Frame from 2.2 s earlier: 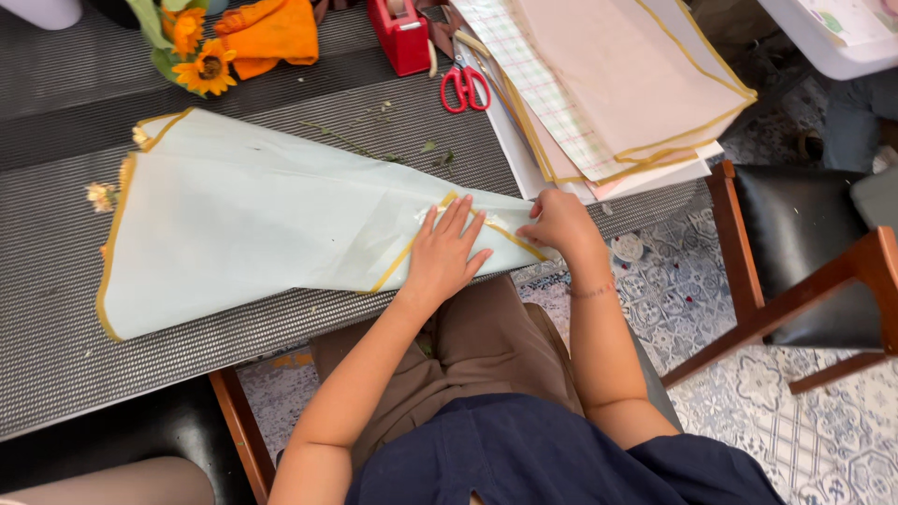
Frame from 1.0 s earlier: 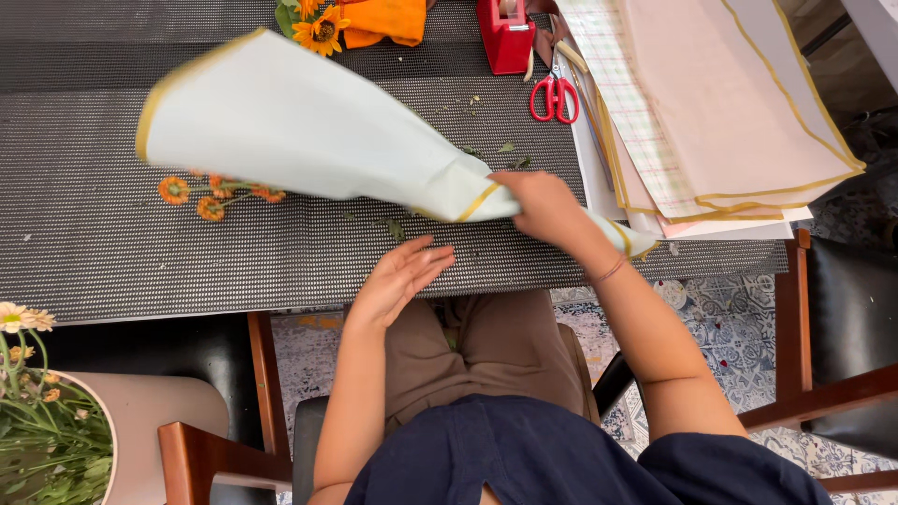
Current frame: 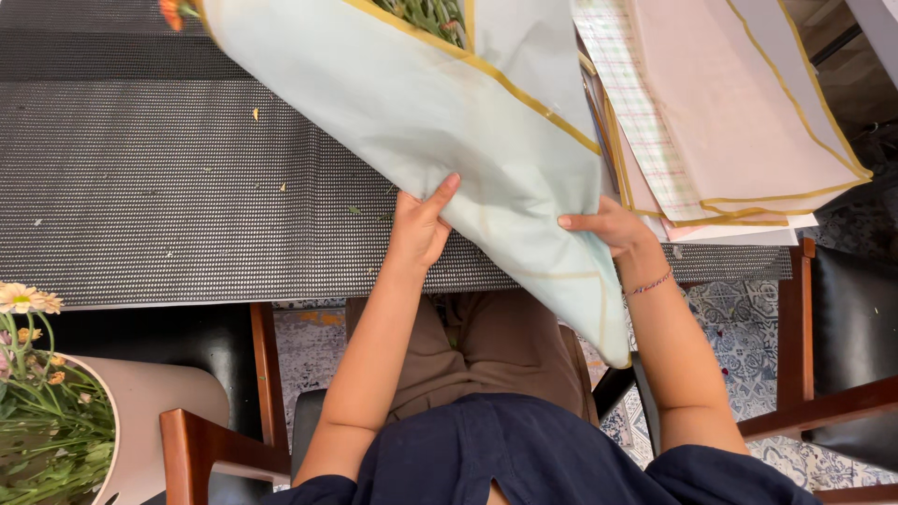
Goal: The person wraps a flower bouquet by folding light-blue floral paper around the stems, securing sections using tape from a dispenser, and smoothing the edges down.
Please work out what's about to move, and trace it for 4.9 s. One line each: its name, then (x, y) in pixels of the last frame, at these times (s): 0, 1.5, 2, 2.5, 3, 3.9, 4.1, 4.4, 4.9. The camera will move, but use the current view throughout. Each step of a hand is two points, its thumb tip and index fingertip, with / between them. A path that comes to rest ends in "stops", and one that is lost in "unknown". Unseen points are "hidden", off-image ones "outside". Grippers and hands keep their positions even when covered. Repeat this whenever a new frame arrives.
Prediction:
flower bouquet in light-blue paper: (449, 119) (447, 185) (449, 182) (434, 184) (432, 188) (436, 188) stops
left hand: (454, 175)/(444, 148) (444, 171)/(407, 129) (337, 124)/(335, 90) (310, 174)/(302, 157) (270, 191)/(264, 196) (260, 179)/(260, 191) (264, 196)/(262, 199) (256, 197)/(258, 201) (259, 205)/(263, 205)
right hand: (552, 224)/(545, 195) (437, 107)/(457, 67) (397, 149)/(391, 99) (402, 172)/(397, 154) (409, 187)/(407, 187) (446, 176)/(432, 174) (464, 183)/(459, 182) (479, 189)/(475, 189) (495, 191)/(490, 192)

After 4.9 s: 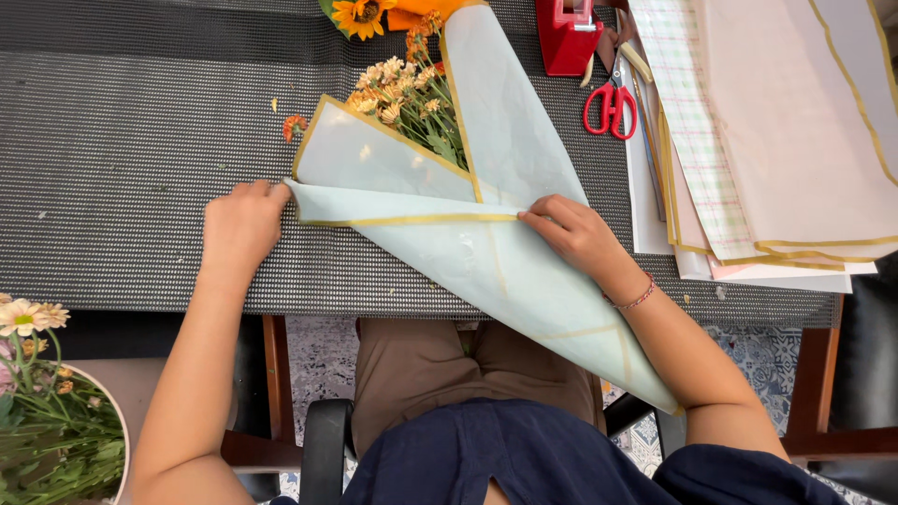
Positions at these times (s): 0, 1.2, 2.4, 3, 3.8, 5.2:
piece of clear tape: hidden hidden hidden hidden (584, 34) (545, 218)
left hand: (271, 206)/(275, 206) (525, 274)/(513, 216) (526, 261)/(536, 221) stops
right hand: (532, 219)/(526, 218) (545, 233)/(530, 224) (620, 38)/(607, 33) outside/(596, 11) (574, 33)/(577, 46) (545, 217)/(533, 185)

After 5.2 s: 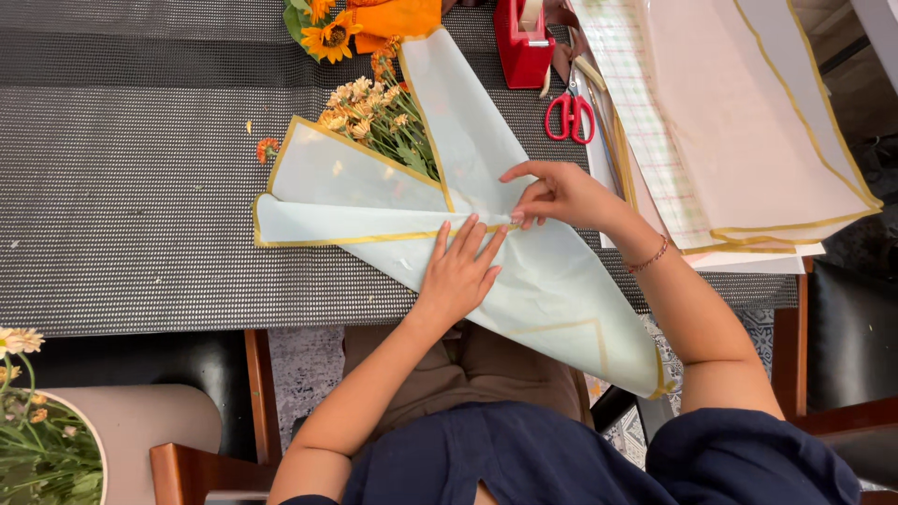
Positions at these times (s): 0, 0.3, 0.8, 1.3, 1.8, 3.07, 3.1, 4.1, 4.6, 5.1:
flower bouquet in light-blue paper: (443, 217) (446, 218) (448, 219) (448, 218) (450, 219) (444, 201) (445, 200) (461, 205) stops
piece of clear tape: (515, 219) (509, 222) (505, 230) (498, 230) (496, 231) hidden hidden hidden hidden hidden
left hand: (501, 266)/(507, 228) (502, 265)/(505, 228) (489, 259)/(491, 224) (488, 259)/(493, 230) (487, 262)/(490, 231) (456, 216)/(444, 201) (456, 217)/(444, 204) (464, 199)/(458, 202) (467, 190)/(469, 194) (462, 187)/(465, 189)
right hand: (515, 218)/(502, 189) (509, 217)/(507, 214) (505, 231)/(504, 230) (504, 230)/(503, 231) (504, 233)/(517, 233) (435, 154)/(455, 136) (438, 154)/(457, 137) (481, 100)/(482, 114) (453, 77)/(485, 97) (473, 70)/(491, 98)

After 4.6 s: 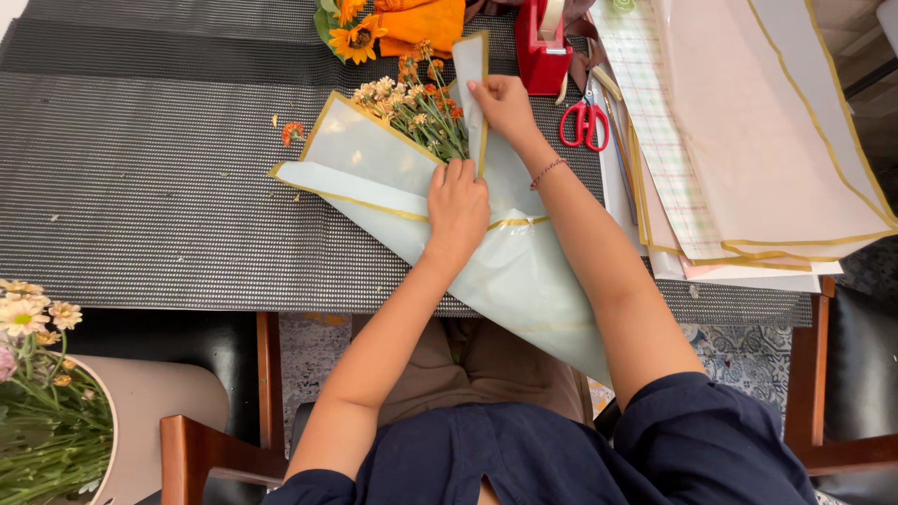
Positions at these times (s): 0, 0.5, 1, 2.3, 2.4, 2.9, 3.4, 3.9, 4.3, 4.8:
piece of clear tape: hidden hidden hidden hidden hidden hidden (553, 35) (551, 53) (556, 58) (527, 101)
left hand: (474, 190)/(476, 194) (470, 187)/(472, 189) (472, 195)/(481, 198) (514, 236)/(478, 206) stops
right hand: (468, 81)/(497, 101) (488, 76)/(504, 104) (484, 86)/(504, 109) (581, 31)/(575, 40) (571, 32)/(560, 46) (565, 22)/(570, 39) (554, 41)/(550, 46) (548, 50)/(569, 55) (557, 58)/(563, 55) (531, 88)/(533, 92)

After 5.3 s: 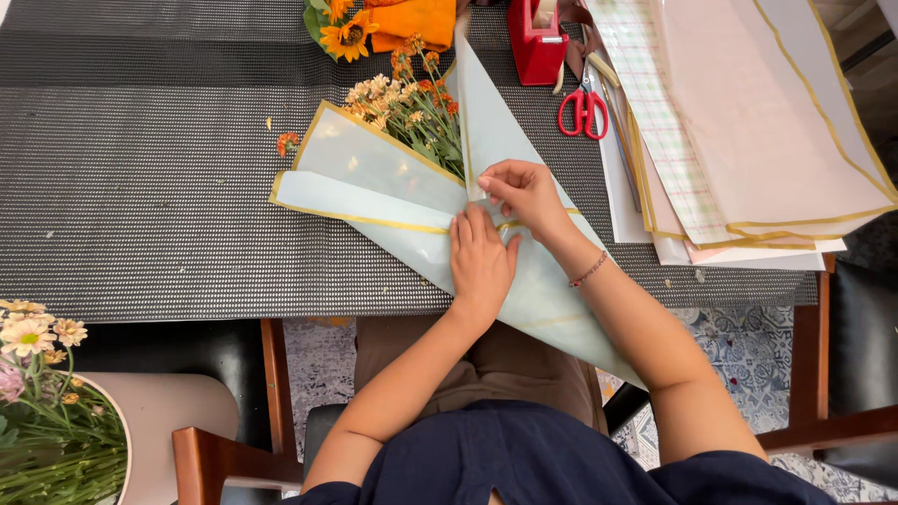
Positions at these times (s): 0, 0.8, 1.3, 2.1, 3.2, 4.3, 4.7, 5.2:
left hand: (518, 240)/(480, 212) (517, 239)/(479, 213) (516, 240)/(479, 216) (511, 242)/(477, 217) (394, 204)/(387, 174) (326, 192)/(327, 178) (311, 191)/(320, 168) (286, 200)/(306, 188)
right hand: (482, 184)/(482, 178) (477, 196)/(478, 190) (475, 199)/(477, 192) (477, 197)/(500, 184) (441, 162)/(442, 151) (438, 198)/(433, 176) (460, 210)/(454, 192) (465, 203)/(472, 211)

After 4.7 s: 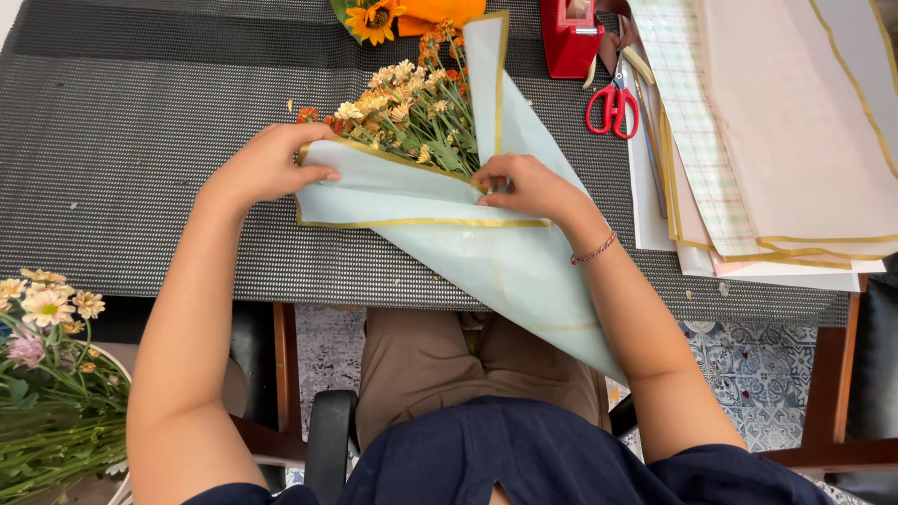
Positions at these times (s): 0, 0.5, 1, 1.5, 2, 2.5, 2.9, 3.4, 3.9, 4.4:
left hand: (333, 176)/(343, 153) (307, 184)/(328, 174) (309, 216)/(326, 193) (315, 223)/(330, 197) (311, 234)/(332, 208) (324, 254)/(333, 215) (321, 225)/(310, 191) (315, 228)/(294, 205) (295, 190)/(298, 203) (296, 211)/(290, 221)
right hand: (482, 204)/(477, 186) (488, 198)/(495, 207) (482, 203)/(483, 182) (485, 199)/(479, 152) (492, 207)/(493, 198) (502, 229)/(489, 189) (495, 236)/(479, 200) (496, 235)/(478, 200) (493, 237)/(474, 202) (493, 240)/(472, 206)

